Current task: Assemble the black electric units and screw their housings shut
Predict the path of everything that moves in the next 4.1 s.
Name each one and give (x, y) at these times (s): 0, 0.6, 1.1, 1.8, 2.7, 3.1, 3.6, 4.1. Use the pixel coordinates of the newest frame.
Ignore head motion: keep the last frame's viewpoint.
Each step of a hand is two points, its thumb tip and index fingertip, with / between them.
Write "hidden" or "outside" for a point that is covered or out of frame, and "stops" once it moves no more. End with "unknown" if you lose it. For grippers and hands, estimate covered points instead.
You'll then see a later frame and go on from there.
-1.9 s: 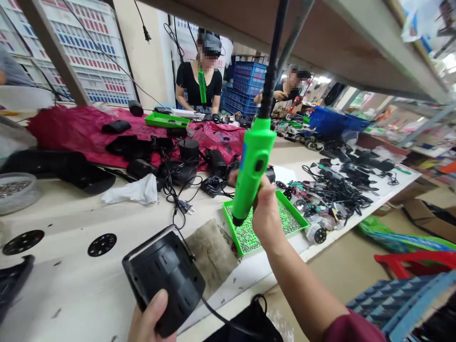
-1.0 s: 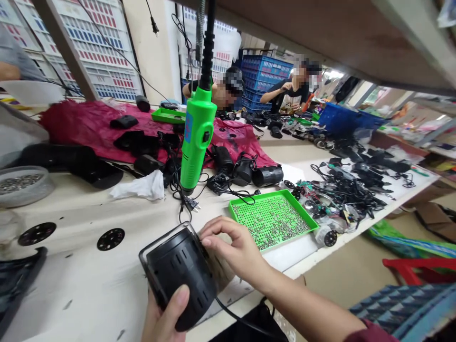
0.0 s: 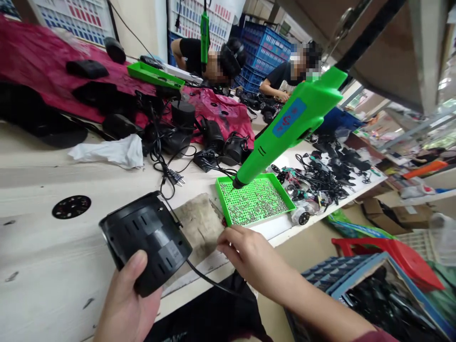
black electric unit with bracket and cord: (147, 242) (149, 245) (154, 242) (172, 235) (178, 233) (177, 233) (174, 237) (174, 237)
green electric screwdriver: (286, 126) (286, 126) (286, 126) (286, 126) (286, 126) (286, 126) (220, 140) (302, 163)
left hand: (147, 238)/(145, 217) (151, 245)/(146, 222) (156, 247)/(151, 221) (183, 225)/(171, 215) (186, 225)/(175, 214) (182, 227)/(174, 217) (179, 230)/(171, 221) (179, 226)/(165, 217)
right hand: (219, 243)/(216, 249) (226, 242)/(217, 245) (189, 224)/(163, 213) (186, 206)/(174, 209) (195, 204)/(172, 200) (222, 170)/(218, 140) (249, 114)/(199, 117) (303, 159)/(261, 138)

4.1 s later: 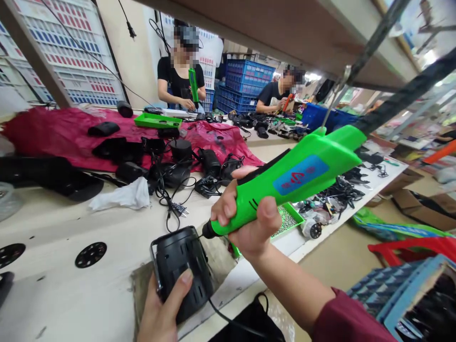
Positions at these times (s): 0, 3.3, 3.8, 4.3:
green electric screwdriver: (289, 181) (359, 179) (321, 204) (329, 188)
right hand: (263, 195)/(234, 176) (345, 197)/(282, 171) (307, 215)/(238, 185) (328, 211)/(267, 183)

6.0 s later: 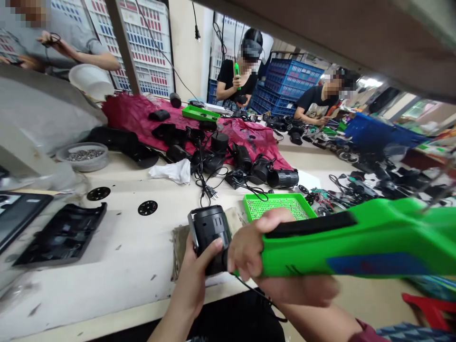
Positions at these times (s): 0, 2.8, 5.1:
black electric unit with bracket and cord: (210, 238) (167, 260) hidden
green electric screwdriver: hidden (289, 182) (252, 136)
left hand: (219, 234)/(207, 222) (143, 260)/(158, 240) unknown

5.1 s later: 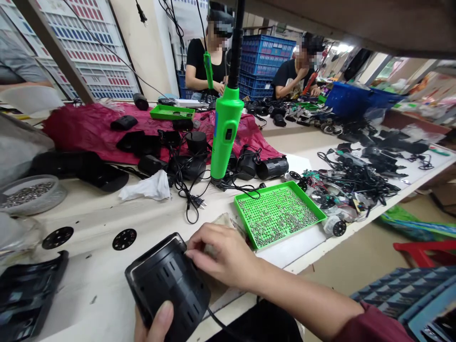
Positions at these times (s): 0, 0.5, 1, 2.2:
black electric unit with bracket and cord: hidden hidden (179, 285) (182, 299)
green electric screwdriver: (226, 135) (226, 135) (315, 184) (348, 217)
right hand: (191, 253)/(191, 251) (252, 224)/(261, 197) (280, 220)/(245, 182) unknown

